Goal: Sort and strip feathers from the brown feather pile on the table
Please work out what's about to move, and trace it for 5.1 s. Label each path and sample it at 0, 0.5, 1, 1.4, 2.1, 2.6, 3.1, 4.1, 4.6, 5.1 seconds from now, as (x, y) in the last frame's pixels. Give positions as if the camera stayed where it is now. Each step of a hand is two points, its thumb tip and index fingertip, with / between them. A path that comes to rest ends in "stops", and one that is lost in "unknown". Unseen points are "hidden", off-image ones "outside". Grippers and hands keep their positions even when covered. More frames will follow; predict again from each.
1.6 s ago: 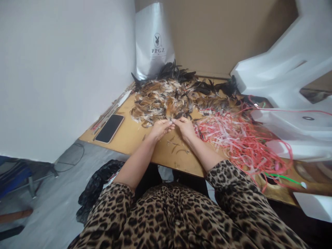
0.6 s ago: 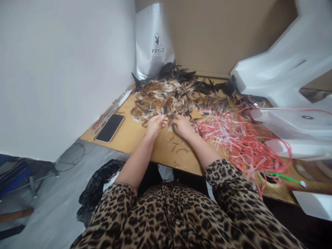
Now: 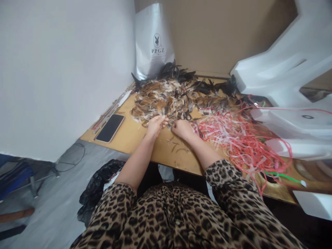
bunch of brown feathers: (163, 109) (167, 109) (165, 109) (169, 110) (171, 110) (172, 112) (164, 109) (168, 110) stops
left hand: (166, 116)/(166, 117) (169, 118)/(169, 119) (168, 118)/(168, 119) (172, 120)/(172, 121) (174, 122)/(174, 124) (173, 122)/(173, 126) (166, 117)/(166, 118) (171, 120)/(173, 120) stops
right hand: (174, 128)/(174, 129) (176, 119)/(179, 121) (176, 119)/(180, 121) (176, 119)/(178, 120) (173, 119)/(176, 121) (180, 114)/(182, 116) (171, 126)/(172, 128) (177, 116)/(177, 117) (174, 118)/(174, 118) (174, 118)/(174, 119)

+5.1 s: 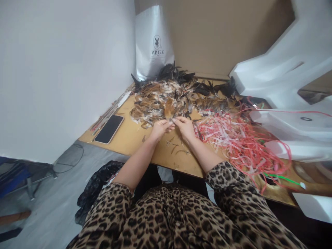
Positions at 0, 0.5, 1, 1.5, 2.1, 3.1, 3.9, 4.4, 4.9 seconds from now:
bunch of brown feathers: (169, 111) (169, 111) (171, 111) (171, 113) (168, 113) (175, 113) (175, 114) (168, 111) (163, 110)
left hand: (173, 122)/(173, 124) (174, 124)/(174, 126) (175, 125)/(175, 128) (175, 126)/(175, 129) (172, 123)/(174, 123) (176, 127)/(176, 128) (175, 129)/(175, 132) (172, 123)/(173, 124) (166, 119)/(167, 119)
right hand: (174, 120)/(174, 120) (173, 121)/(174, 121) (174, 122)/(176, 125) (173, 122)/(177, 126) (171, 125)/(173, 115) (172, 123)/(179, 127) (172, 124)/(179, 128) (177, 118)/(177, 118) (178, 123)/(177, 120)

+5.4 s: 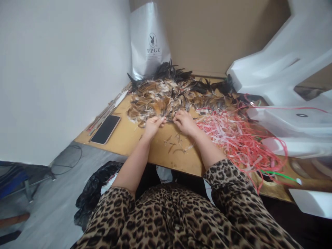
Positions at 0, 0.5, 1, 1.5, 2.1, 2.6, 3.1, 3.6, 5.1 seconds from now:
left hand: (164, 119)/(165, 119) (160, 117)/(161, 116) (163, 119)/(164, 117) (169, 121)/(170, 124) (169, 121)/(169, 123) (171, 123)/(170, 126) (171, 124)/(171, 126) (169, 121)/(169, 124) (171, 122)/(172, 123)
right hand: (175, 122)/(173, 122) (175, 117)/(175, 116) (169, 118)/(170, 119) (170, 121)/(171, 121) (170, 121)/(170, 120) (171, 121)/(172, 121) (170, 121)/(172, 121) (176, 115)/(177, 114) (204, 123)/(205, 122)

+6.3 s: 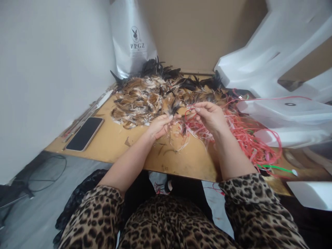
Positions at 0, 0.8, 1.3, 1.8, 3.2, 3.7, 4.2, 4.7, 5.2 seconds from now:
bunch of brown feathers: (171, 108) (173, 109) (176, 111) (182, 127) (178, 110) (189, 120) (183, 113) (180, 114) (178, 114)
pink plastic strip: (183, 115) (182, 125) (182, 130) (184, 138) (182, 140) (183, 139) stops
left hand: (174, 117)/(174, 119) (174, 119)/(176, 120) (177, 121)/(176, 124) (182, 133)/(180, 136) (174, 123)/(174, 126) (183, 128)/(180, 133) (179, 124)/(179, 126) (180, 127)/(179, 129) (179, 123)/(177, 126)
right hand: (196, 109)/(196, 107) (184, 120)/(183, 118) (183, 119)/(183, 122) (179, 123)/(179, 126) (175, 123)/(177, 126) (182, 124)/(182, 125) (179, 121)/(182, 122) (182, 122)/(184, 122) (180, 123)/(182, 125)

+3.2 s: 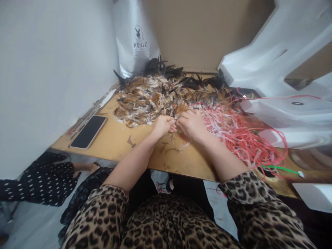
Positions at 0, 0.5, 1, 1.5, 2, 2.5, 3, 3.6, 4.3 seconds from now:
bunch of brown feathers: (181, 109) (192, 119) (185, 111) (183, 113) (180, 113) (179, 113) (175, 115) (173, 114) (173, 113)
pink plastic strip: (184, 139) (185, 138) (186, 137) (187, 137) (187, 136) (186, 136) (184, 133) (182, 130) (182, 130)
left hand: (176, 122)/(177, 125) (185, 127)/(182, 132) (181, 123)/(181, 125) (183, 126)/(181, 128) (181, 122)/(180, 125) (182, 122)/(182, 125) (177, 127)/(177, 125) stops
right hand: (177, 122)/(179, 125) (185, 123)/(185, 124) (181, 120)/(184, 121) (185, 121)/(187, 121) (182, 122)/(184, 124) (181, 123)/(184, 124) (178, 125)/(182, 128) (179, 120)/(178, 120) (181, 121)/(180, 124)

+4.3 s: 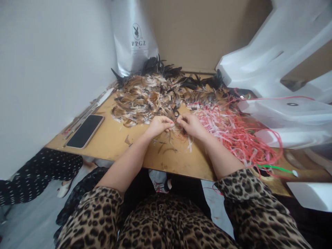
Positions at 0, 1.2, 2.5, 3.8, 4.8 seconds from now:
pink plastic strip: (179, 130) (177, 130) (176, 130) (174, 125) (173, 119)
left hand: (175, 125)/(173, 125) (175, 127)/(173, 125) (171, 126)/(175, 124) (169, 126)/(169, 127) (171, 120)/(168, 117)
right hand: (179, 121)/(178, 124) (176, 125)/(172, 127) (173, 127)/(174, 129) (179, 123)/(178, 124) (176, 115)/(177, 116)

